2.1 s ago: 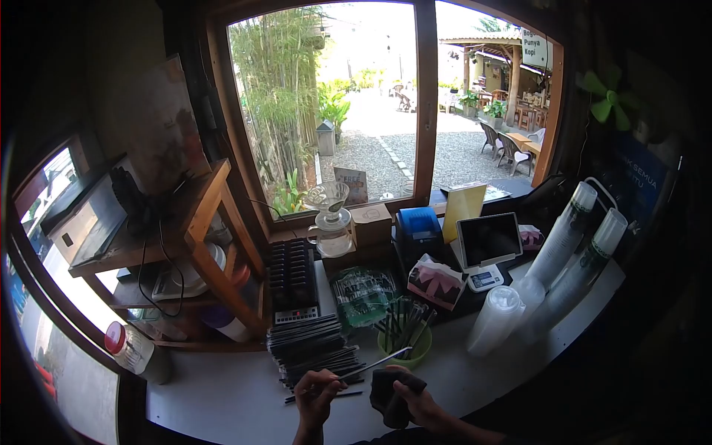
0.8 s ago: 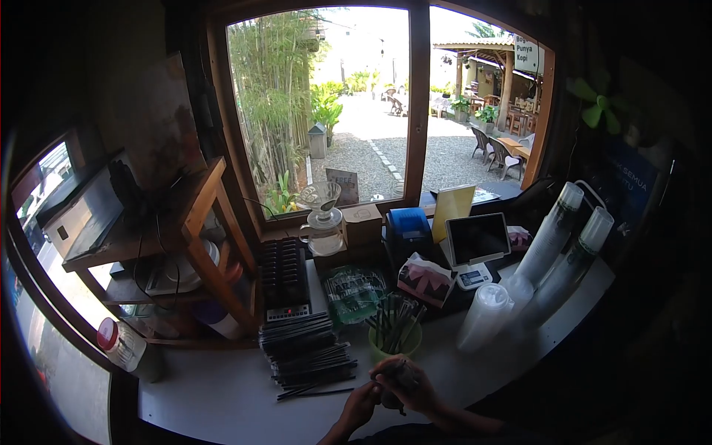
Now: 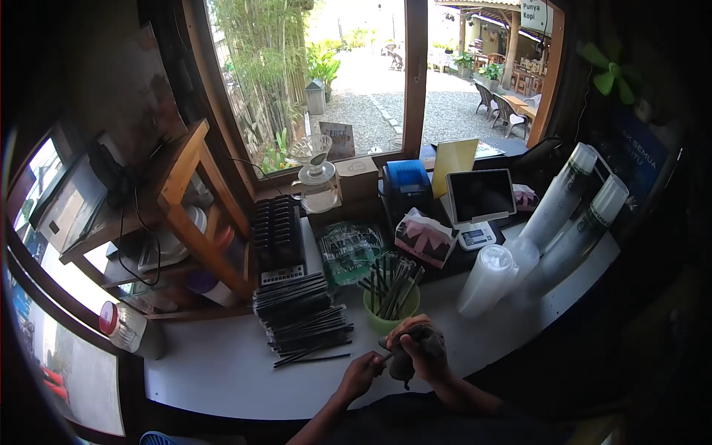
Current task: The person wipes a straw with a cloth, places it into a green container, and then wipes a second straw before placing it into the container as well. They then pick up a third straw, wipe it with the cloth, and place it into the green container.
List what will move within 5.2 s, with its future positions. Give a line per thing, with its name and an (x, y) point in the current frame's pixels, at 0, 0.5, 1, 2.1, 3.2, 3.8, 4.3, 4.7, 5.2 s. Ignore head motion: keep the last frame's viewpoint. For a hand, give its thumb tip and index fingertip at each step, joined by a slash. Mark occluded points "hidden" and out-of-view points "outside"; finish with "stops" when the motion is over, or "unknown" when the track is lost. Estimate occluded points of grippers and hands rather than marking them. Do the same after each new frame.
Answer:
dark grey cloth: (408, 354) (390, 360) (408, 357) (411, 355) (443, 306) (443, 258) (427, 317) (405, 365) (364, 360)
wrapped black straw: (388, 356) (379, 349) (377, 288) hidden hidden hidden hidden hidden hidden
wrapped black straw: (316, 359) (316, 359) (316, 359) hidden (321, 359) (313, 356) (314, 360) (344, 340) (344, 350)
left hand: (379, 356)/(382, 367) (381, 361)/(379, 344) (369, 288)/(358, 285) (433, 287)/(437, 276) (330, 359)/(324, 349) (325, 361)/(322, 355) (327, 359)/(322, 354) (343, 343)/(336, 337) (354, 359)/(344, 347)
right hand: (398, 340)/(400, 333) (380, 361)/(379, 352) (399, 345)/(401, 344) (406, 340)/(406, 339) (443, 290)/(448, 285) (432, 243)/(438, 237) (441, 296)/(445, 292) (404, 363)/(406, 351) (376, 361)/(379, 326)

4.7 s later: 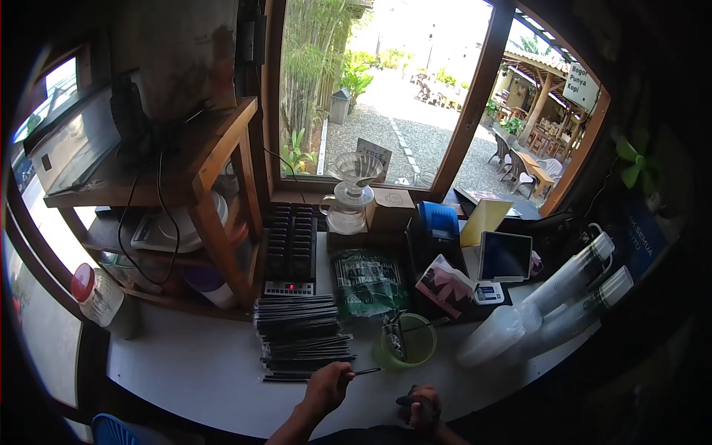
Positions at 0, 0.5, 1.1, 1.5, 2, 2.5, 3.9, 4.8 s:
dark grey cloth: (414, 406) (393, 403) (365, 416) (371, 412) (383, 405) (378, 408) (365, 398) (371, 399)
wrapped black straw: (356, 374) (368, 389) (361, 396) (360, 395) (379, 386) (362, 396) (357, 378) (359, 388)
left hand: (355, 377)/(348, 370) (369, 397)/(366, 385) (351, 397)/(352, 398) (355, 406)/(353, 409) (355, 396)/(350, 411) (343, 401)/(341, 412) (351, 400)/(353, 405) (352, 400)/(353, 406)
right hand: (414, 404)/(416, 393) (411, 407)/(409, 371) (359, 400)/(355, 387) (356, 407)/(359, 393) (371, 393)/(376, 381) (363, 402)/(365, 392) (357, 401)/(352, 385) (357, 396)/(357, 388)

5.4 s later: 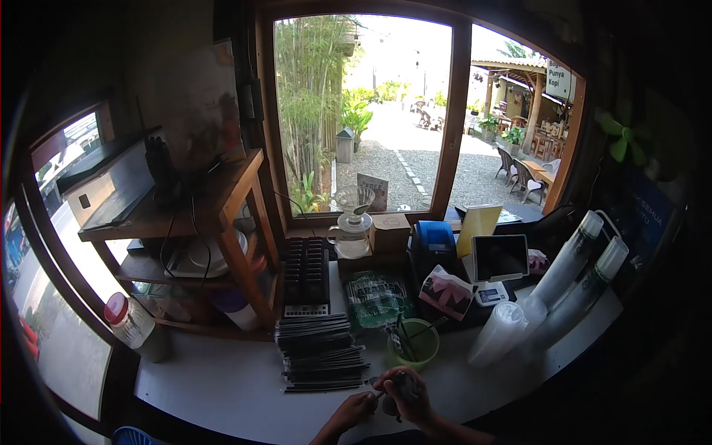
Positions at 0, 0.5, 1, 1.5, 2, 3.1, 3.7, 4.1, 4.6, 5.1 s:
dark grey cloth: (398, 394) (401, 394) (405, 404) (400, 416) (404, 422) (417, 412) (413, 411) (403, 403) stops
wrapped black straw: (382, 393) (383, 389) (388, 399) (386, 408) (379, 392) (401, 415) (408, 405) (392, 351) hidden hidden
wrapped black straw: hidden hidden hidden hidden hidden hidden hidden hidden (341, 383) (329, 393)
left hand: (372, 393)/(375, 406) (374, 388)/(377, 399) (379, 397)/(383, 403) (387, 419)/(387, 402) (353, 409)/(347, 403) (393, 418)/(395, 422) (402, 411)/(406, 397) (389, 350)/(383, 344) (327, 387)/(324, 379) (314, 397)/(310, 393)
right hand: (385, 386)/(385, 378) (386, 384)/(387, 378) (393, 399)/(394, 391) (389, 415)/(388, 407) (410, 404)/(399, 407) (422, 397)/(416, 392) (400, 410)/(399, 402) (395, 401)/(395, 399) (402, 390)/(403, 387) (399, 389)/(400, 388)

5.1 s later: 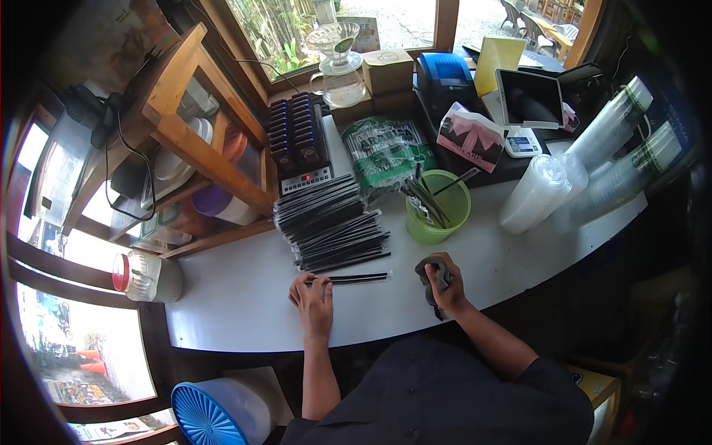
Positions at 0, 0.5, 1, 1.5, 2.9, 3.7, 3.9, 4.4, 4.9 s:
dark grey cloth: (434, 280) (433, 282) (421, 305) (450, 279) (407, 313) (457, 291) (438, 296) stops
wrapped black straw: (347, 279) (362, 284) (421, 290) (427, 280) (386, 308) (428, 300) (445, 277) (433, 294) (398, 285)
left hand: (332, 288)/(326, 283) (347, 296)/(342, 296) (406, 296)/(409, 300) (419, 281)/(420, 288) (386, 316)/(371, 308) (410, 304)/(414, 311) (412, 291)/(414, 300) (424, 301)/(422, 286) (416, 296)/(407, 287)
right hand: (427, 266)/(428, 263) (442, 270)/(437, 263) (431, 290)/(424, 282) (456, 262)/(443, 258) (391, 316)/(400, 312) (488, 272)/(462, 263) (442, 290)/(435, 281) (428, 301)/(426, 296) (427, 297)/(427, 297)

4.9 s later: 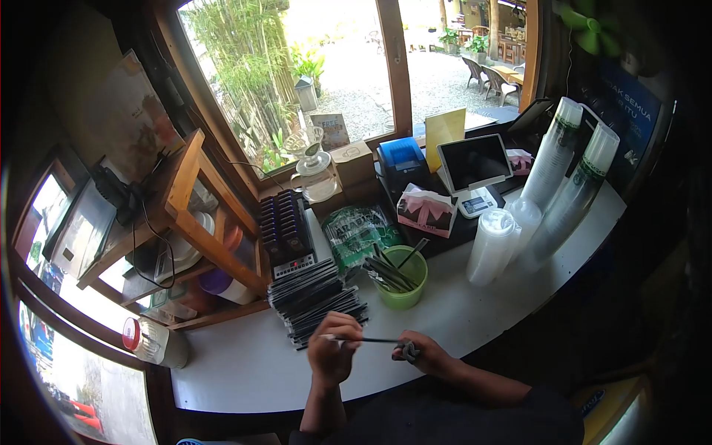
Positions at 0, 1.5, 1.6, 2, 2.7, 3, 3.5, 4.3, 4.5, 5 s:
dark grey cloth: (409, 352) (425, 326) (424, 327) (417, 336) (415, 356) (419, 352) (404, 361) (412, 359) (400, 356) (420, 336)
wrapped black straw: hidden (320, 336) (327, 324) (391, 331) (396, 359) (402, 360) (405, 343) (412, 346) (385, 354) (333, 324)
left hand: (366, 339)/(359, 334) (318, 341)/(314, 338) (322, 340)/(319, 340) (384, 359)/(379, 353) (395, 360)/(400, 369) (390, 364)/(397, 370) (393, 360)/(401, 367) (398, 356)/(400, 352) (386, 362)/(379, 344) (293, 357)/(290, 351)
right hand: (399, 350)/(400, 350) (415, 323)/(416, 320) (418, 321)/(417, 318) (420, 325)/(417, 315) (414, 338)/(410, 334) (417, 332)/(412, 330) (405, 343)/(404, 337) (405, 351)/(404, 344) (396, 354)/(390, 348) (409, 329)/(409, 325)

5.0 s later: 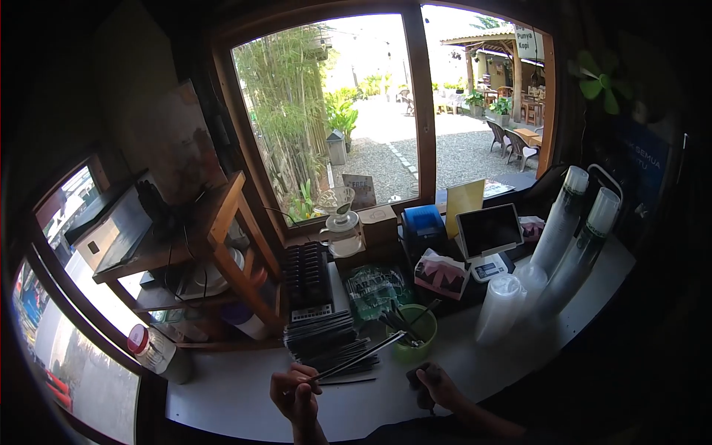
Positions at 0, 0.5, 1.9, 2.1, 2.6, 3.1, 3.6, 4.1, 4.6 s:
dark grey cloth: (424, 386) (402, 392) (415, 407) (415, 407) (418, 394) (408, 391) (405, 395) (397, 395) (413, 382)
wrapped black straw: (349, 362) (413, 365) (402, 399) (402, 395) (391, 352) (417, 369) (414, 370) (408, 376) (402, 389)
left hand: (310, 385)/(306, 381) (389, 386)/(395, 395) (408, 400)/(407, 391) (398, 397)/(393, 391) (356, 390)/(354, 387) (396, 407)/(397, 403) (393, 406)/(394, 401) (388, 411)/(390, 405) (390, 405)/(391, 399)
right hand: (414, 378)/(415, 375) (407, 372)/(404, 368) (417, 391)/(405, 397) (412, 401)/(407, 402) (415, 386)/(416, 369) (408, 377)/(408, 366) (404, 379)/(403, 373) (396, 381)/(397, 374) (412, 366)/(410, 363)

